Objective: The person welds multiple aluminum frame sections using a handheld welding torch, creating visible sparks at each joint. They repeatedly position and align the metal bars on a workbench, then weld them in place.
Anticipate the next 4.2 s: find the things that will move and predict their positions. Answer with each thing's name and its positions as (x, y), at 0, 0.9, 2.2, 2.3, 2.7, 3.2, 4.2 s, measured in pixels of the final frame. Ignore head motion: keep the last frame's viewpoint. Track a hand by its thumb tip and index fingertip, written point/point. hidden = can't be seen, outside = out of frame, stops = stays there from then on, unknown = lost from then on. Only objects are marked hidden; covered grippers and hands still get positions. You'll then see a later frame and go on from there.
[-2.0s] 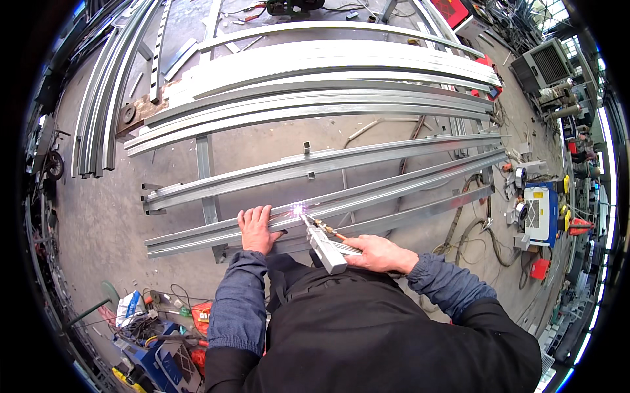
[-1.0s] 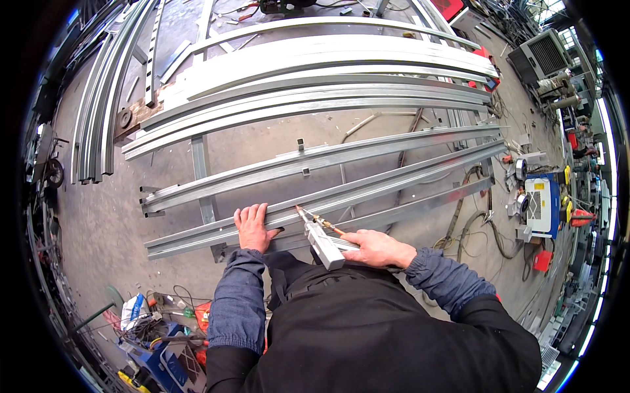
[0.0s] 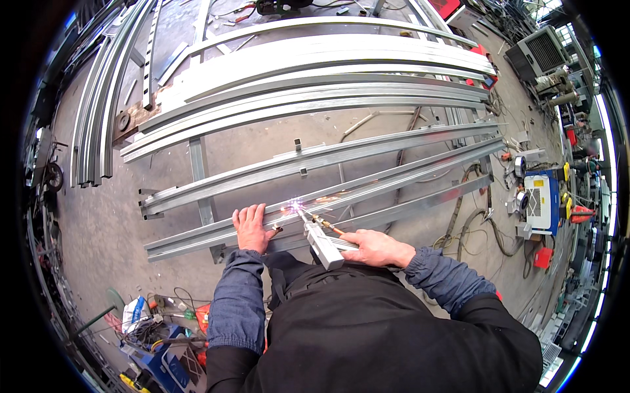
silver handheld welding torch: (325, 245) (327, 245) (355, 177) (349, 177) (326, 172) stops
left hand: (278, 232)/(264, 204) (277, 232)/(264, 204) (268, 230)/(252, 211) (259, 232)/(236, 215) (275, 235)/(256, 205) stops
right hand: (342, 256)/(339, 241) (345, 256)/(342, 240) (373, 177)/(366, 185) (365, 173)/(366, 184) (341, 168)/(345, 184) (338, 167)/(345, 184) (342, 170)/(348, 185)

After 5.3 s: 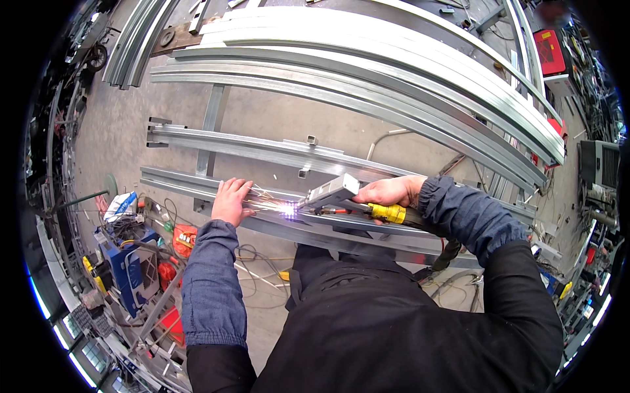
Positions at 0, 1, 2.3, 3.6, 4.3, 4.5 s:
silver handheld welding torch: (338, 192) (422, 305) (491, 306) (500, 271) (493, 270) (492, 269)
left hand: (251, 214)/(251, 182) (253, 207)/(252, 173) (425, 232)/(428, 207) (428, 237)/(435, 215) stops
right hand: (351, 198)/(347, 209) (430, 320)/(429, 301) (484, 320)/(489, 306) (507, 282)/(504, 267) (502, 279)/(497, 266) (500, 280)/(495, 266)

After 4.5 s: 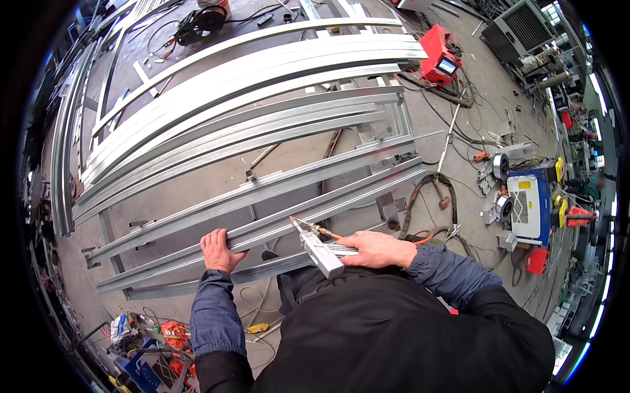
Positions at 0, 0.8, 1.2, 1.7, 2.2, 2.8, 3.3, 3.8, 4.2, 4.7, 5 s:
silver handheld welding torch: (323, 253) (321, 254) (321, 254) (322, 254) (324, 254) (326, 253) (327, 253) (338, 216) (321, 189) (318, 184) (318, 184)
right hand: (343, 262)/(338, 245) (339, 262)/(336, 245) (340, 262)/(337, 244) (342, 262)/(338, 244) (344, 262)/(340, 243) (346, 261)/(342, 243) (349, 260)/(343, 241) (355, 218)/(353, 226) (336, 184)/(341, 196) (331, 179)/(337, 191) (331, 178)/(339, 191)

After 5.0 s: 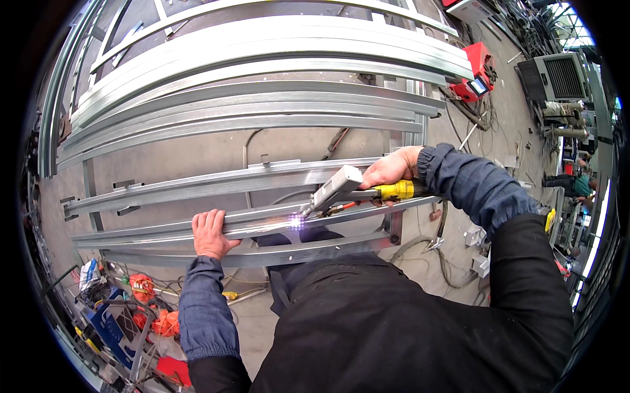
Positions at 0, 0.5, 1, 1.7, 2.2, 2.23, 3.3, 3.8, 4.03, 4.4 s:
silver handheld welding torch: (339, 188) (340, 189) (342, 190) (346, 190) (371, 210) (372, 215) (413, 312) (478, 252) (484, 237) (482, 244)
left hand: (236, 240)/(224, 212) (236, 240)/(224, 212) (235, 239)/(223, 212) (236, 238)/(223, 211) (233, 240)/(220, 212) (233, 240)/(220, 213) (399, 331)/(413, 314) (439, 295)/(445, 285) (445, 288)/(454, 273) (440, 291)/(447, 277)
right hand: (356, 185)/(358, 199) (358, 186)/(361, 199) (360, 188)/(363, 200) (367, 190)/(371, 201) (390, 218)/(384, 221) (392, 225)/(385, 228) (415, 341)/(408, 292) (471, 280)/(469, 251) (478, 266)/(476, 235) (475, 275)/(476, 241)

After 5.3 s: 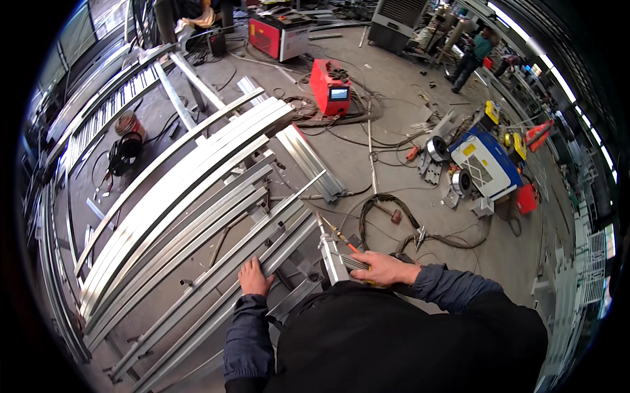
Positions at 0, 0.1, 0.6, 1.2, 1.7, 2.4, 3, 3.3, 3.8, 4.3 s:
silver handheld welding torch: (334, 260) (335, 257) (331, 250) (329, 246) (329, 245) (329, 244) stops
right hand: (353, 275)/(351, 255) (357, 270)/(352, 254) (352, 252)/(345, 246) (349, 248)/(342, 243) (349, 247)/(343, 243) (350, 245)/(345, 241) stops

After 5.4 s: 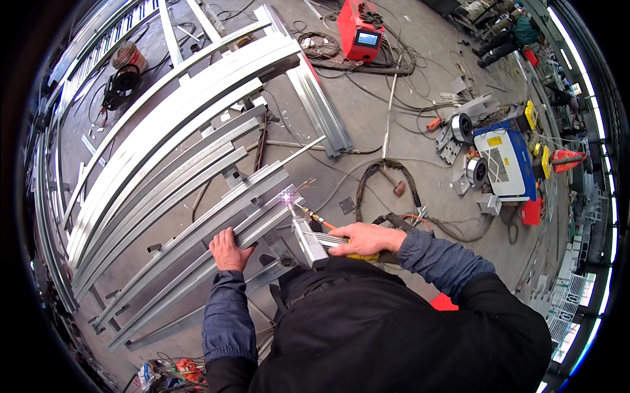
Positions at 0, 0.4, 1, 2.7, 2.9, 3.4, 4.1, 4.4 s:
silver handheld welding torch: (310, 242) (312, 241) (311, 241) (323, 236) (321, 237) (318, 238) (333, 231) (333, 195)
right hand: (332, 253)/(329, 242) (334, 252)/(330, 243) (332, 252)/(329, 242) (343, 241)/(339, 227) (341, 244)/(338, 229) (338, 247)/(335, 229) (355, 232)/(342, 221) (348, 190)/(343, 198)

